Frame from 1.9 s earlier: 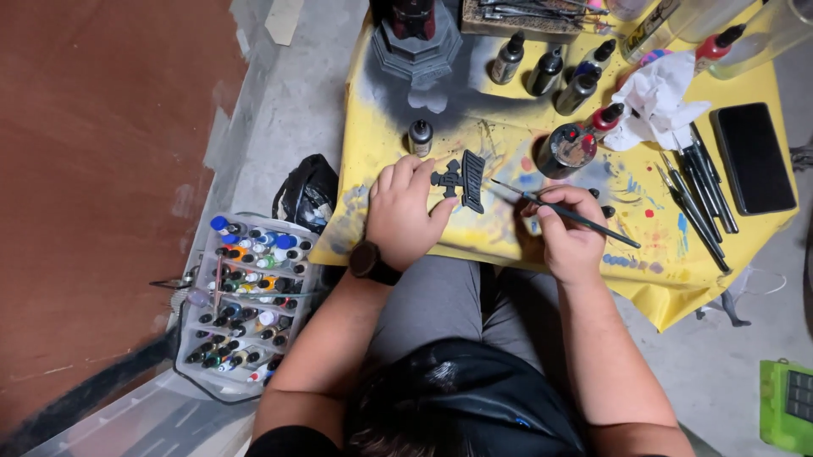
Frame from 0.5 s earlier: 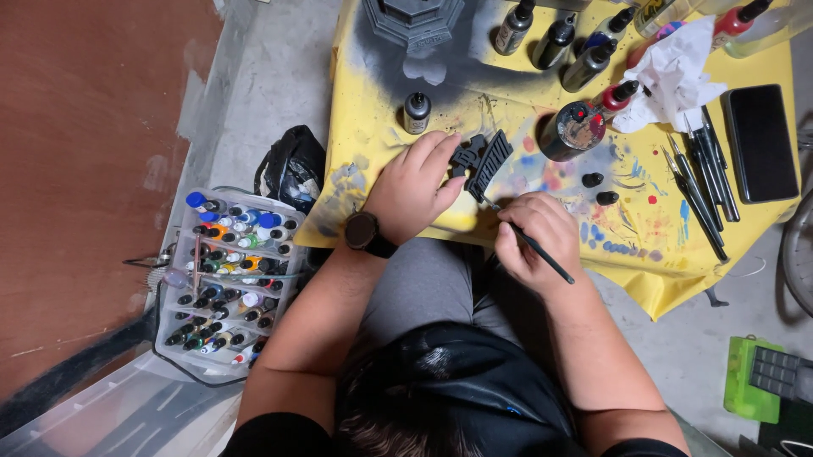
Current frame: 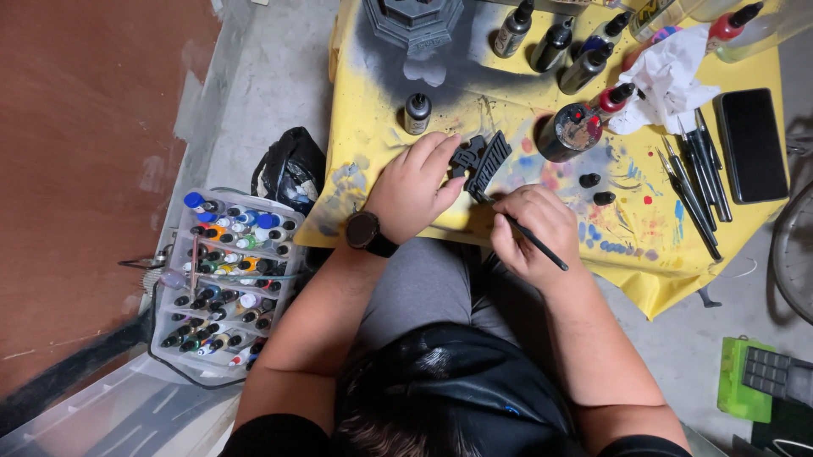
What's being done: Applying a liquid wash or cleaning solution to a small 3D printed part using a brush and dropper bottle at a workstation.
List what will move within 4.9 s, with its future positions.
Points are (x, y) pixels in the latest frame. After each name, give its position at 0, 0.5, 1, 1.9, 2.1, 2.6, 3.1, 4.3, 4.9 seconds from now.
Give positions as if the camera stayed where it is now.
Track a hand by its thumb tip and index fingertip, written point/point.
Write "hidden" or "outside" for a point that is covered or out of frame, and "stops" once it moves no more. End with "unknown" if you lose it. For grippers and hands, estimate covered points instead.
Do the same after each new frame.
thin dark green paintbrush: (523, 231) (524, 227) (536, 224) (534, 227) (539, 229) (540, 230) (549, 232) (574, 220) (577, 212)
left hand: (461, 175)/(459, 138) (462, 176)/(458, 139) (461, 177)/(458, 139) (462, 177)/(459, 140) (461, 177)/(459, 139) (461, 176)/(458, 138) (460, 174)/(458, 136) (457, 170)/(463, 135) (417, 136)/(395, 116)
right hand: (498, 216)/(495, 208) (498, 213)/(494, 207) (504, 207)/(503, 203) (504, 212)/(502, 206) (508, 214)/(505, 211) (509, 214)/(507, 213) (520, 218)/(519, 212) (543, 201)/(540, 199) (555, 200)/(551, 200)

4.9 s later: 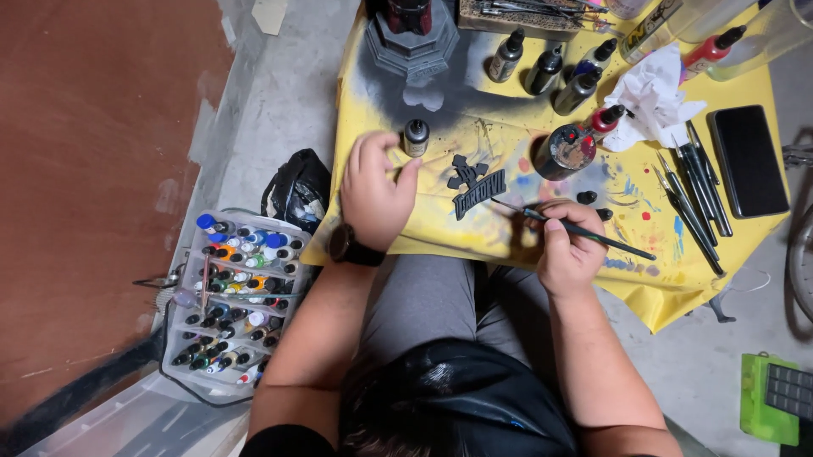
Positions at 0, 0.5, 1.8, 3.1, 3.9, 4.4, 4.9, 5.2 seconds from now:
thin dark green paintbrush: (574, 228) (569, 213) (560, 207) (564, 207) (541, 214) (514, 217) (524, 206) (545, 218)
small dark dropper bottle of wash: (414, 138) (423, 150) (449, 167) (449, 167) (447, 165) (444, 162) stops
left hand: (416, 159)/(395, 140) (435, 164)/(424, 136) (443, 165)/(457, 160) (448, 167)/(460, 163) (437, 160)/(450, 155) (431, 159)/(447, 150) (426, 159)/(443, 146) (433, 164)/(440, 140)
right hand: (552, 217)/(548, 217) (550, 201)/(541, 206) (533, 195)/(529, 200) (538, 196)/(533, 198) (515, 200)/(512, 206) (489, 206)/(490, 208) (495, 197)/(497, 197) (522, 204)/(518, 210)

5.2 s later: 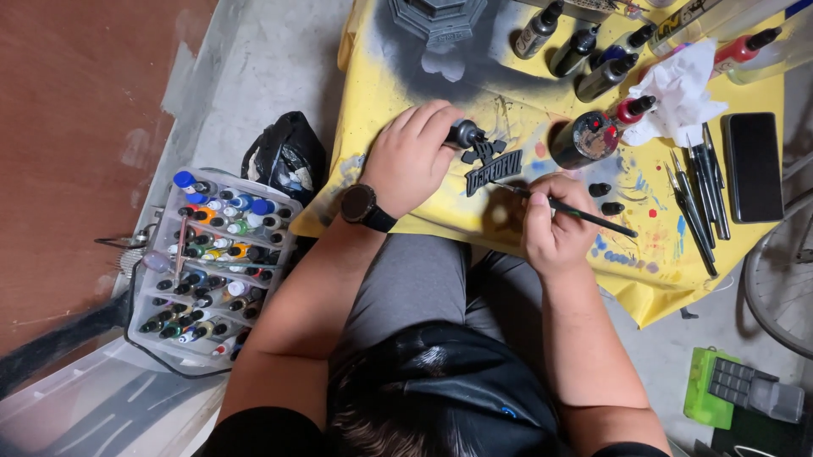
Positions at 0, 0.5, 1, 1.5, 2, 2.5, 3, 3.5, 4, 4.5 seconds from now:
thin dark green paintbrush: (563, 208) (545, 208) (527, 180) (526, 186) (558, 217) (536, 223) (535, 223) (569, 205) (561, 195) (562, 197)
small dark dropper bottle of wash: (460, 135) (461, 150) stops
left hand: (449, 140)/(460, 114) (468, 168)/(474, 131) (467, 173)/(474, 135) (466, 175)/(473, 138) stops
right hand: (542, 191)/(534, 197) (522, 190)/(516, 192) (500, 171)/(502, 170) (503, 181)/(499, 184) (539, 198)/(530, 204) (517, 205)/(512, 209) (515, 207)/(512, 206) (548, 186)/(538, 192) (537, 180)/(526, 190) (539, 181)/(528, 191)

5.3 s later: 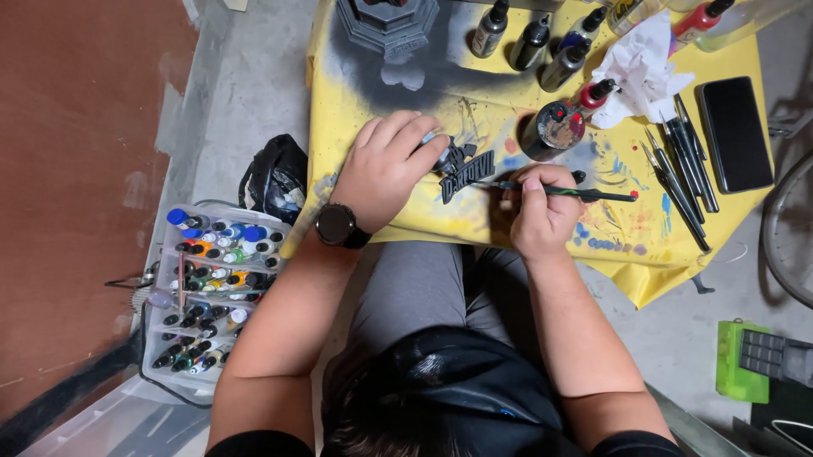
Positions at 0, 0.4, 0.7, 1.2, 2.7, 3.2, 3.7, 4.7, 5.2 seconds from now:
thin dark green paintbrush: (554, 190) (553, 190) (553, 190) (552, 191) (508, 191) (517, 198) (523, 189) (551, 186) (518, 213)
left hand: (431, 146)/(445, 140) (445, 143)/(458, 140) (450, 144)/(459, 143) (443, 140)/(452, 135) (444, 166)/(435, 128) stops
right hand: (536, 175)/(526, 181) (537, 175)/(526, 180) (535, 175)/(525, 181) (535, 176)/(525, 181) (485, 179)/(485, 181) (496, 183)/(492, 187) (501, 175)/(495, 181) (528, 172)/(519, 182) (496, 197)/(492, 197)

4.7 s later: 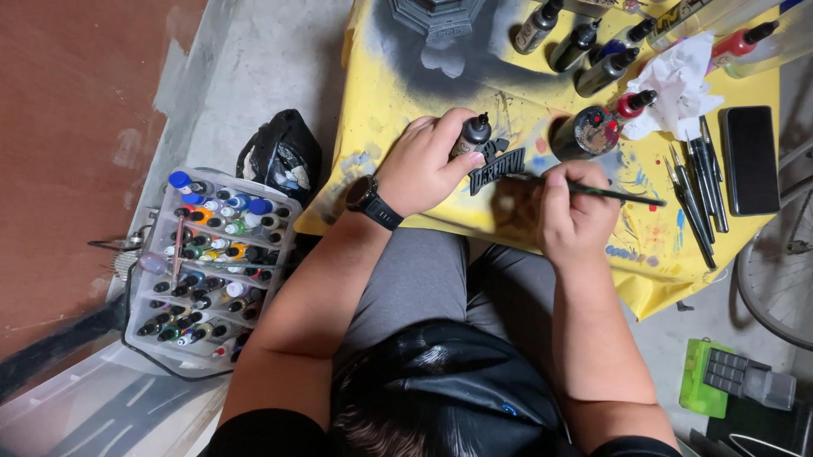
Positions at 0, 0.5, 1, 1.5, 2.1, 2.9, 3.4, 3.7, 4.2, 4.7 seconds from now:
thin dark green paintbrush: (584, 189) (550, 212) (550, 215) (550, 212) (555, 185) (565, 195) (559, 199) (559, 200) (555, 200) (554, 195)
right hand: (564, 172)/(552, 181) (530, 194)/(523, 194) (531, 195)/(525, 195) (528, 193)/(521, 194) (531, 169)/(526, 174) (546, 178)/(532, 187) (532, 182)/(522, 188) (535, 182)/(524, 189) (528, 184)/(517, 191) (531, 178)/(519, 184)

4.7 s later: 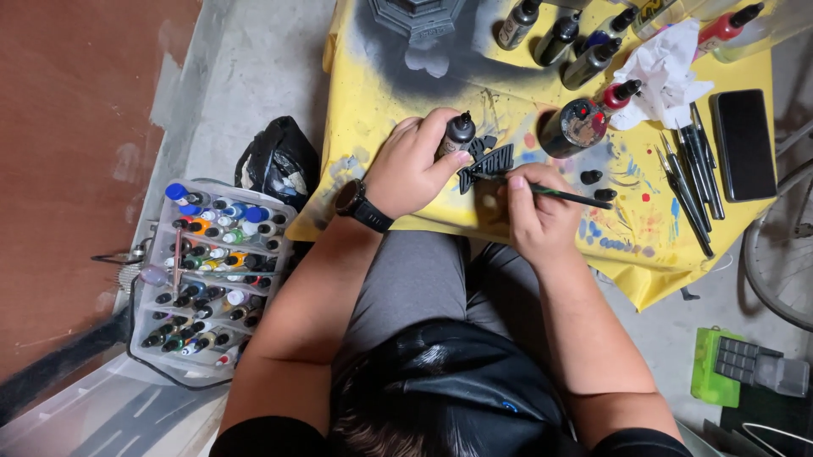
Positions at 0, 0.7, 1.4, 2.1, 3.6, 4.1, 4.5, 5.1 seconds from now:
thin dark green paintbrush: (542, 190) (558, 190) (554, 191) (584, 184) (581, 183) (550, 181) (542, 179) (540, 172)
small dark dropper bottle of wash: (455, 136) (455, 137) (455, 136) (468, 142) (473, 138) (462, 134) stops
left hand: (465, 155)/(460, 119) (466, 155)/(462, 118) (466, 154)/(461, 118) (455, 138)/(475, 126) (463, 135)/(472, 123) (473, 151)/(467, 111) stops
right hand: (518, 175)/(507, 181) (533, 170)/(522, 177) (527, 177)/(516, 183) (556, 175)/(548, 176) (554, 172)/(542, 178) (525, 170)/(522, 174) (514, 170)/(518, 166) (511, 160)/(516, 157)

